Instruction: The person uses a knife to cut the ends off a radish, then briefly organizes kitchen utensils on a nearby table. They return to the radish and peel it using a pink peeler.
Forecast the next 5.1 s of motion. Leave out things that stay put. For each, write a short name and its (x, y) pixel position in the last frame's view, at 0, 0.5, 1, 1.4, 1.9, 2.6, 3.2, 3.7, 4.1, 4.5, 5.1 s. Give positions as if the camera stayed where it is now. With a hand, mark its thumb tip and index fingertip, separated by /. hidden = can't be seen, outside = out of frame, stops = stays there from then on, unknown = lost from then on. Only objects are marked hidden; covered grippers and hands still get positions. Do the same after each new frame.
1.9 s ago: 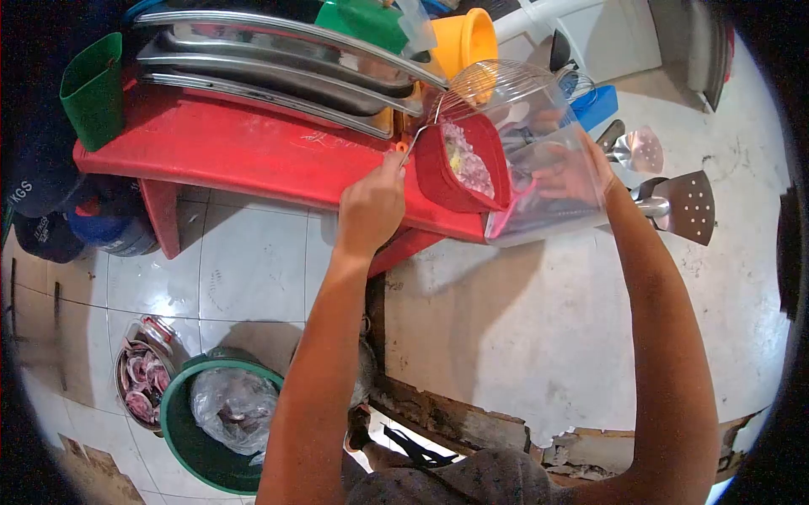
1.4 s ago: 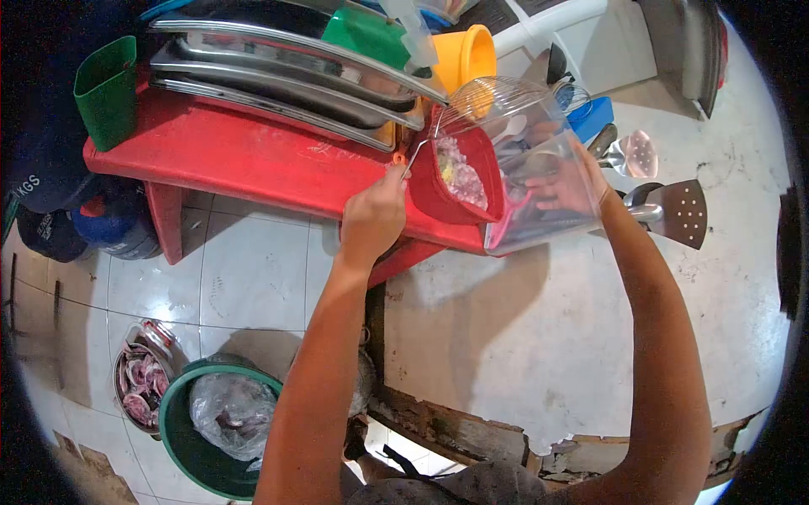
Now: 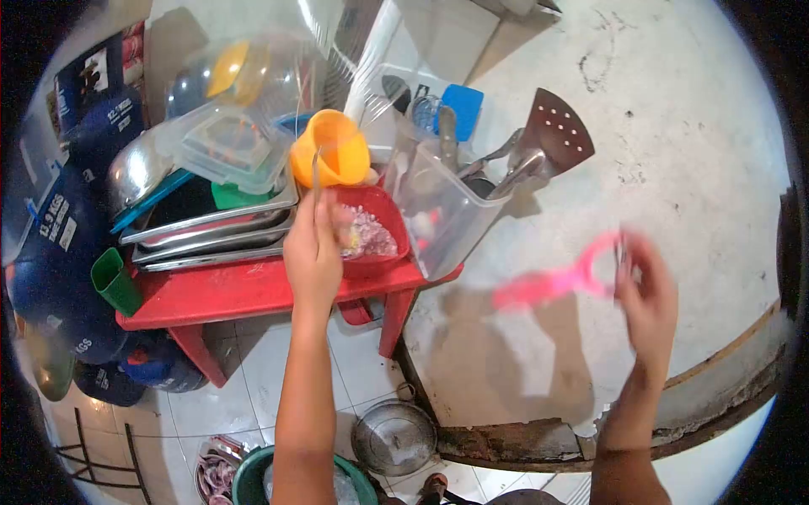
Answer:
pink peeler: (569, 278) (589, 442) (602, 411) (594, 427) outside hidden hidden hidden hidden hidden hidden
wire skimmer: (331, 69) (477, 47) (438, 108) hidden hidden hidden hidden hidden hidden hidden hidden
left hand: (321, 205)/(334, 199) (475, 104)/(484, 109) (418, 262)/(404, 239) outside outside unknown
right hand: (619, 273)/(626, 234) (623, 439)/(621, 420) (627, 409)/(628, 392) (616, 429)/(616, 418) outside unknown

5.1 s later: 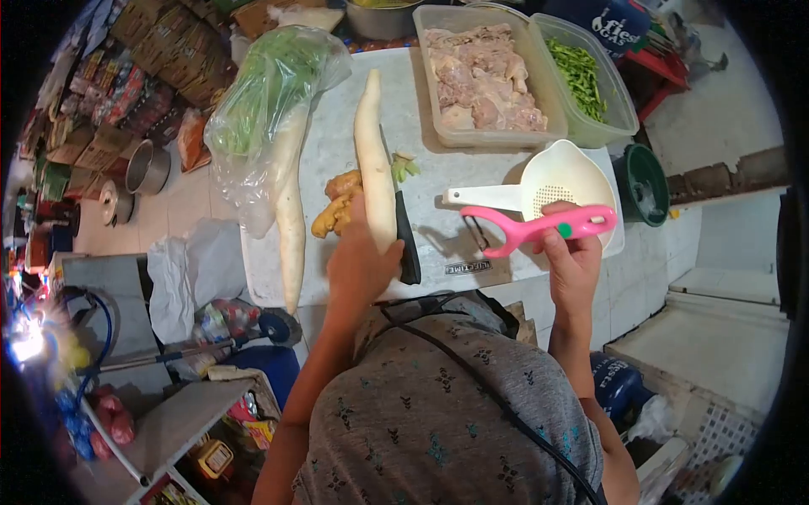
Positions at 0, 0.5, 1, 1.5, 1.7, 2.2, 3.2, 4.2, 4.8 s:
pink peeler: (533, 229) (469, 158) (371, 212) (370, 206) (369, 208) (381, 167) (367, 94) (495, 104) (406, 187)
long white radish with a cut end: (374, 164) (365, 179) (367, 190) (367, 190) (372, 190) (375, 208) (340, 210) (353, 216) (362, 220)
left hand: (399, 243)/(357, 197) (335, 208)/(370, 199) (345, 225)/(366, 223) (350, 225)/(363, 233) (349, 227)/(378, 212) (348, 237)/(382, 233) (300, 256)/(325, 250) (323, 259)/(357, 252) (336, 256)/(370, 255)
right hand: (542, 235)/(545, 209) (485, 121)/(451, 116) (358, 164)/(344, 159) (358, 159)/(350, 161) (354, 159)/(354, 167) (366, 126)/(373, 135) (363, 70)/(365, 80) (515, 60)/(502, 43) (385, 182)/(383, 161)

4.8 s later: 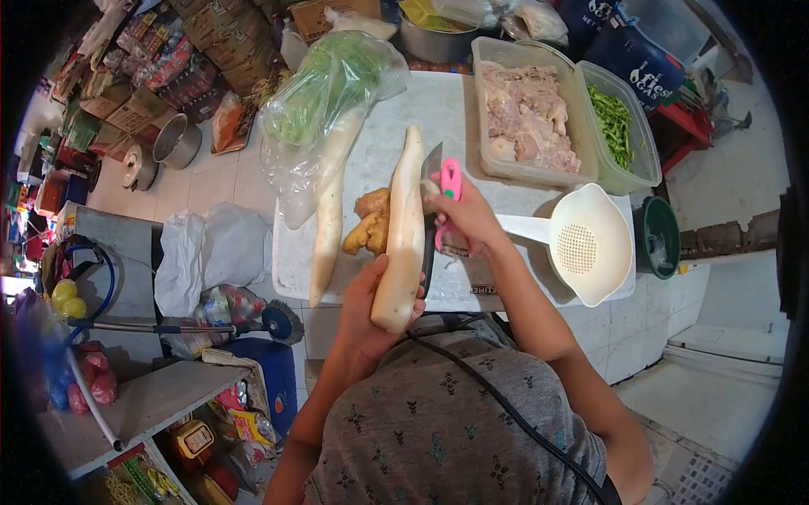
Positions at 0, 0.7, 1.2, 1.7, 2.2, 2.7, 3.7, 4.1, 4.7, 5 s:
pink peeler: (450, 205) (463, 185) (441, 242) (438, 201) (440, 133) (425, 156) (493, 190) (494, 239) (507, 147) (512, 213)
long white radish with a cut end: (406, 227) (407, 230) (409, 226) (408, 233) (399, 228) (399, 228) (421, 219) (439, 214) (430, 221) (433, 220)
left hand: (381, 256)/(413, 260) (383, 255)/(415, 258) (395, 249)/(418, 244) (390, 253)/(419, 254) (372, 264)/(406, 264) (371, 272)/(403, 269) (394, 225)/(436, 229) (422, 214)/(465, 215) (407, 225)/(446, 232) (406, 221)/(447, 225)
right hand: (432, 196)/(433, 177) (454, 186)/(442, 166) (460, 177)/(433, 185) (443, 147)/(440, 163) (449, 97)/(445, 108) (428, 122)/(424, 134) (516, 146)/(496, 126) (512, 198)/(489, 173) (517, 138)/(511, 123) (543, 169)/(515, 147)

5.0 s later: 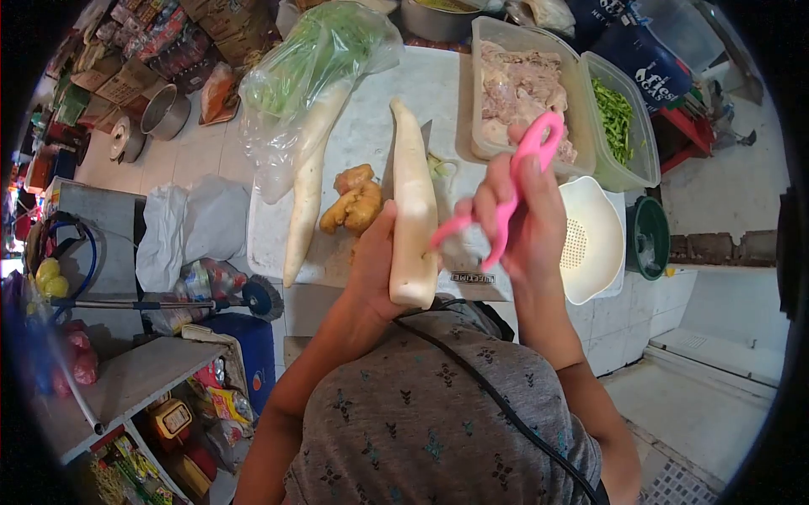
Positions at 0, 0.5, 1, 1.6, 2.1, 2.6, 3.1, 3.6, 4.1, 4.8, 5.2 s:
pink peeler: (501, 202) (472, 235) (468, 167) (455, 217) (442, 167) (461, 165) (425, 182) (412, 124) (408, 78) (407, 131) (431, 189)
long white radish with a cut end: (415, 202) (419, 201) (415, 212) (414, 208) (410, 218) (409, 221) (408, 220) (396, 210) (386, 197) (388, 209) (393, 215)
left hand: (385, 202)/(429, 208) (400, 197)/(457, 201) (396, 213)/(437, 223) (394, 212)/(432, 216) (388, 222)/(421, 231) (389, 224)/(423, 234) (388, 222)/(421, 232) (376, 221)/(407, 238) (358, 232)/(386, 241) (366, 230)/(399, 245) (370, 230)/(406, 246)
right hand: (541, 156)/(510, 128) (499, 181)/(470, 162) (481, 120)/(473, 125) (470, 159)/(450, 154) (454, 118)/(455, 130) (476, 116)/(459, 101) (425, 135)/(412, 138) (415, 92)/(414, 100) (413, 54)/(414, 63) (395, 143)/(409, 125) (411, 192)/(413, 177)

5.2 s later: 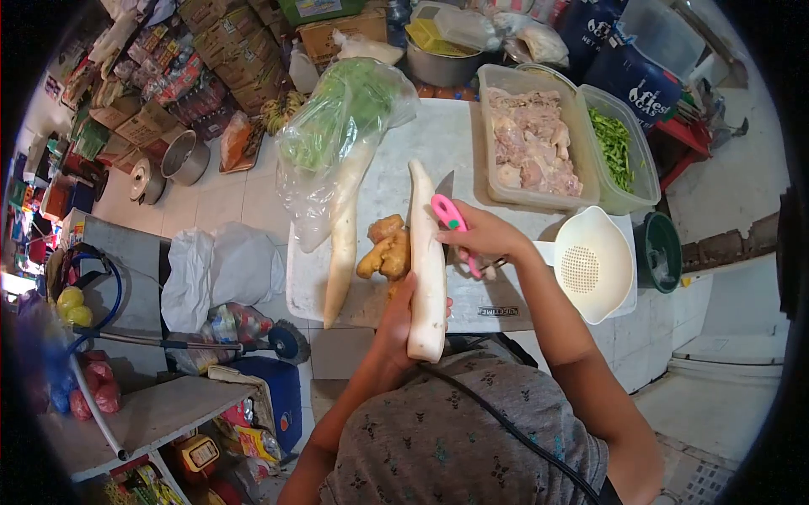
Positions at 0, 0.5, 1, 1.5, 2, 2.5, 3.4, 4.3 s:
pink peeler: (458, 234) (492, 203) (505, 206) (490, 279) (506, 262) (457, 188) (420, 128) (476, 166)
long white radish with a cut end: (427, 259) (427, 261) (427, 261) (441, 253) (446, 250) (432, 258) (414, 249) (423, 261)
left hand: (408, 273)/(439, 285) (408, 273)/(438, 284) (405, 271)/(437, 282) (412, 249)/(466, 254) (422, 247)/(468, 251) (404, 265)/(443, 277) (383, 283)/(423, 296) (402, 276)/(436, 286)
right hand: (441, 238)/(441, 224) (484, 180)/(480, 166) (525, 170)/(506, 159) (514, 228)/(479, 215) (535, 214)/(506, 203) (467, 151)/(465, 163) (420, 105)/(424, 114) (473, 133)/(462, 123)

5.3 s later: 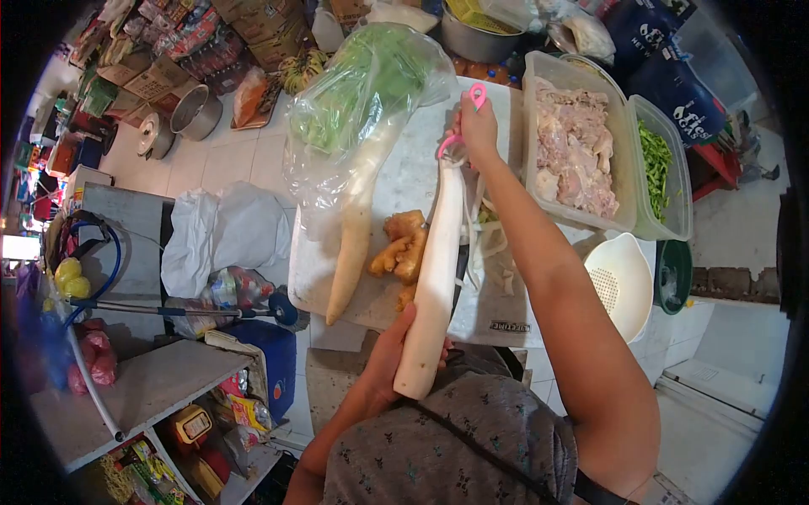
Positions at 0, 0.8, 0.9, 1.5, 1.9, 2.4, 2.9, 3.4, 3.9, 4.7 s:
pink peeler: (461, 126) (513, 274) (547, 285) (532, 371) (483, 337) (473, 278) (467, 159) (441, 117) (500, 235) (482, 255)
long white radish with a cut end: (437, 271) (443, 290) (451, 287) (458, 291) (446, 291) (444, 295) (437, 286) (430, 292) (448, 296) (446, 304)
left hand: (407, 304)/(442, 321) (417, 286)/(467, 291) (423, 284)/(473, 297) (428, 274)/(480, 281) (422, 283)/(477, 284) (420, 287)/(465, 297) (408, 299)/(455, 308) (388, 319)/(441, 329) (420, 291)/(475, 308) (423, 299)/(471, 317)
right hand: (465, 95)/(465, 104) (514, 242)/(494, 229) (573, 250)/(547, 219) (589, 335)/(542, 290) (514, 276)/(472, 272) (494, 211)/(480, 228) (476, 119)/(472, 130) (435, 101)/(439, 100) (485, 260)/(469, 237) (461, 288)/(453, 273)

